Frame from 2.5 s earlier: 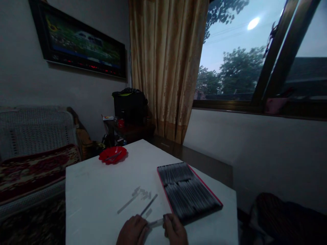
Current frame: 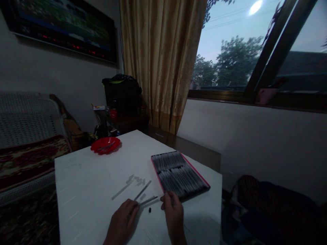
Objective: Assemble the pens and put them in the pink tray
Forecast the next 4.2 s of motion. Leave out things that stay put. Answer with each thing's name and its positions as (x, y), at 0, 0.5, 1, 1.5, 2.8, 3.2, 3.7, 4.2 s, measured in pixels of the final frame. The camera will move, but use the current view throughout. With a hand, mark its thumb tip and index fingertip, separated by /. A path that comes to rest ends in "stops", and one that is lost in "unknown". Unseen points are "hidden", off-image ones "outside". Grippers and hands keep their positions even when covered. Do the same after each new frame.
translucent pen barrel: (145, 204) (123, 193) (122, 196) (124, 196) (124, 193) (128, 196) (138, 202) (143, 211)
black ink refill: (154, 200) (155, 198) (160, 195) stops
translucent pen cap: hidden hidden (132, 210) (129, 211) (133, 222) (157, 206) (156, 209) (156, 209)
left hand: (138, 208)/(139, 208) (126, 198)/(127, 198) (124, 197)/(126, 198) (125, 199)/(128, 199) (127, 189)/(128, 195) (125, 192)/(128, 198) (134, 204)/(135, 200) (141, 216)/(140, 205)
right hand: (165, 192)/(164, 195) (159, 209)/(156, 211) (155, 211)/(151, 211) (131, 208)/(127, 222) (137, 227)/(134, 231) (157, 205)/(156, 208) (164, 216)/(162, 222) (167, 171)/(165, 173)

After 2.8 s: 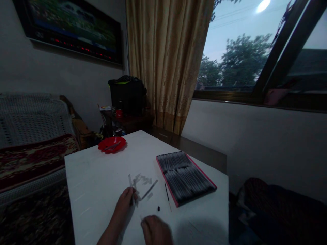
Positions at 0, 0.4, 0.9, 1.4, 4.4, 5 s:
translucent pen barrel: (132, 190) (136, 193) (146, 200) (150, 208) hidden hidden
translucent pen cap: (142, 218) (164, 204) (163, 207) stops
left hand: (135, 187)/(136, 192) (133, 189)/(136, 195) (142, 202)/(142, 198) (148, 213)/(147, 203) (147, 215)/(147, 208) (148, 213)/(148, 209)
right hand: (145, 223)/(142, 227) (164, 204)/(163, 206) (171, 214)/(169, 220) (173, 171)/(171, 172) unknown

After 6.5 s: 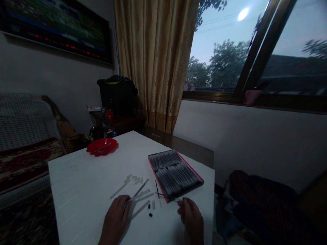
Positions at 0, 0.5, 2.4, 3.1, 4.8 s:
translucent pen barrel: (137, 199) (135, 194) (118, 182) (135, 200) (133, 207)
black ink refill: (167, 197) (156, 194) stops
translucent pen cap: hidden hidden (143, 222) (158, 210) hidden
left hand: (130, 204)/(130, 199) (128, 202)/(130, 197) (127, 182)/(127, 185) (130, 208)/(131, 206) (122, 194)/(125, 199)
right hand: (180, 197)/(180, 200) (159, 203)/(158, 204) (144, 222)/(141, 234) (158, 209)/(157, 211) (145, 197)/(142, 207)

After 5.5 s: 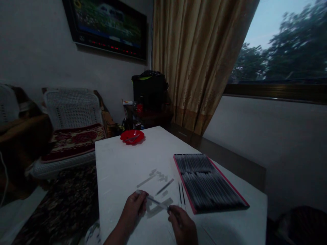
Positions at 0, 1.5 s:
right hand: (170, 211)/(167, 208) (171, 211)/(167, 218)

